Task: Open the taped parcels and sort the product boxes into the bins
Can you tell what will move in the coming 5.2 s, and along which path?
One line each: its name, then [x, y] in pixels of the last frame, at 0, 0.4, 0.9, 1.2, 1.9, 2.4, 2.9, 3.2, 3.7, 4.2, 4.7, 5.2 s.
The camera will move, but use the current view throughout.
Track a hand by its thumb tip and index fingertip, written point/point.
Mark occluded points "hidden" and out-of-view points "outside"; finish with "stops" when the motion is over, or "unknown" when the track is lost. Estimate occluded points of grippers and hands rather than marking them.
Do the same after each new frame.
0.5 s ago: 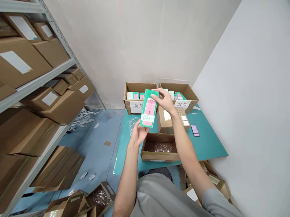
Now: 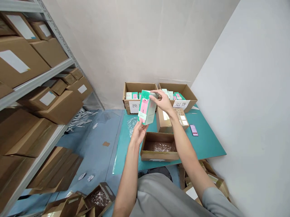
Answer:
green and pink product box: [147, 108] [146, 110] [143, 126] [150, 124] [167, 114] [177, 108] [179, 91] [179, 95] stops
clear bubble wrap: [131, 125] [131, 125] [131, 125] [131, 125] [131, 125] [131, 125] [131, 125] [131, 125] [131, 125] [136, 127] [156, 118] [165, 142]
left hand: [142, 118]/[143, 117] [140, 118]/[146, 116] [136, 119]/[140, 118] [141, 114]/[145, 115] [166, 110]/[162, 108] [177, 110]/[172, 110] [179, 96]/[179, 95] [172, 106]/[172, 107] [136, 129]/[129, 128] [135, 133]/[133, 132] [143, 125]/[146, 126] [153, 143]/[159, 144]
right hand: [148, 96]/[149, 93] [148, 96]/[148, 96] [147, 134]/[143, 131] [151, 132]/[151, 128] [169, 113]/[165, 118] [180, 105]/[180, 107] [180, 94]/[179, 94] [180, 102]/[179, 100] [181, 129]/[181, 129] [184, 136]/[183, 135] [169, 131]/[169, 120] [175, 142]/[173, 142]

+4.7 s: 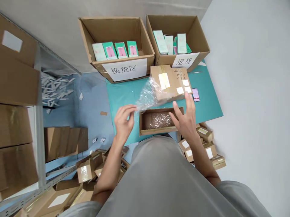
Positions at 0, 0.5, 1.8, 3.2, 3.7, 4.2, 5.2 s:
clear bubble wrap: [150, 95] [164, 119] [163, 124] outside hidden hidden hidden
open long cardboard box: [159, 121] [161, 120] [163, 123] outside outside hidden hidden
left hand: [133, 110]/[137, 110] [150, 122]/[158, 121] [143, 136]/[145, 134] unknown
right hand: [170, 114]/[170, 100] [175, 117]/[173, 118] [180, 122]/[178, 121] outside [106, 213]/[104, 205] [146, 162]/[146, 155] [176, 92]/[182, 86]

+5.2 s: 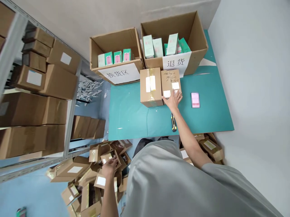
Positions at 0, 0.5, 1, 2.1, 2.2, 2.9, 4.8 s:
parcel with handwriting and three labels: [171, 84] [172, 84] hidden [134, 125] [135, 126] [138, 122] [143, 128]

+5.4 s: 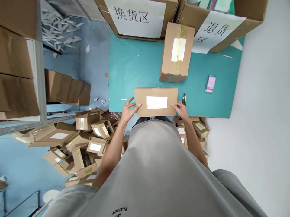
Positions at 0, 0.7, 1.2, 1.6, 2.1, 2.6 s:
parcel with handwriting and three labels: [156, 102] [155, 101] [154, 99] [155, 102] [168, 103] [162, 102]
left hand: [140, 105]/[139, 104] [142, 112]/[141, 109] [135, 97]/[135, 100] [137, 100]/[138, 102] [180, 122]/[183, 111] [157, 107]/[157, 99]
right hand: [172, 104]/[170, 102] [167, 112]/[168, 111] [171, 100]/[171, 105] [171, 105]/[171, 108] [183, 108]/[182, 108] [180, 106]/[179, 105]

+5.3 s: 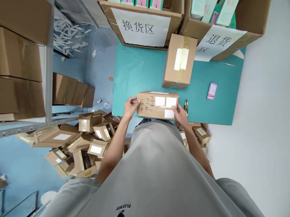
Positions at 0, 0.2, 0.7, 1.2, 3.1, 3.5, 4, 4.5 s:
parcel with handwriting and three labels: [158, 105] [158, 105] [159, 103] [159, 99] [155, 102] [155, 102] [155, 102] [159, 102]
parcel with yellowish tape: [180, 61] [180, 61] [180, 61] [180, 61] [179, 71] [173, 61] [174, 56] [174, 56]
yellow and black utility knife: [186, 107] [186, 107] [186, 107] [186, 107] [186, 107] [186, 107] [185, 107] [189, 101]
left hand: [141, 100]/[137, 99] [144, 99]/[142, 97] [143, 108]/[141, 104] [141, 105]/[140, 104] [165, 73]/[160, 67] [160, 47]/[153, 39] [137, 95]/[128, 90] [150, 106]/[145, 91]
right hand: [171, 106]/[173, 100] [174, 103]/[170, 104] [172, 111]/[170, 112] [173, 111]/[173, 107] [182, 74]/[183, 76] [168, 63]/[167, 68] [182, 106]/[190, 104] [186, 101]/[186, 100]

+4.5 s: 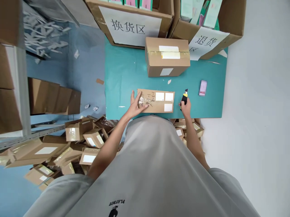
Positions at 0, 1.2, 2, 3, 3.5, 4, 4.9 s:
parcel with handwriting and three labels: [156, 101] [155, 101] [155, 101] [156, 100] [158, 101] [168, 103] [164, 103]
yellow and black utility knife: [184, 98] [143, 101] [143, 100] [143, 99] [171, 101] [193, 104] [206, 85]
left hand: [148, 106]/[141, 92] [143, 106]/[144, 94] [143, 107]/[144, 95] [142, 106]/[142, 93] [145, 105]/[144, 94] [155, 104]/[153, 95] [156, 103]/[150, 96]
right hand: [182, 99]/[181, 98] [143, 103]/[149, 102] [144, 102]/[148, 100] [143, 101]/[146, 100] [170, 103]/[171, 103] [191, 106]/[192, 107] [202, 84]/[201, 84]

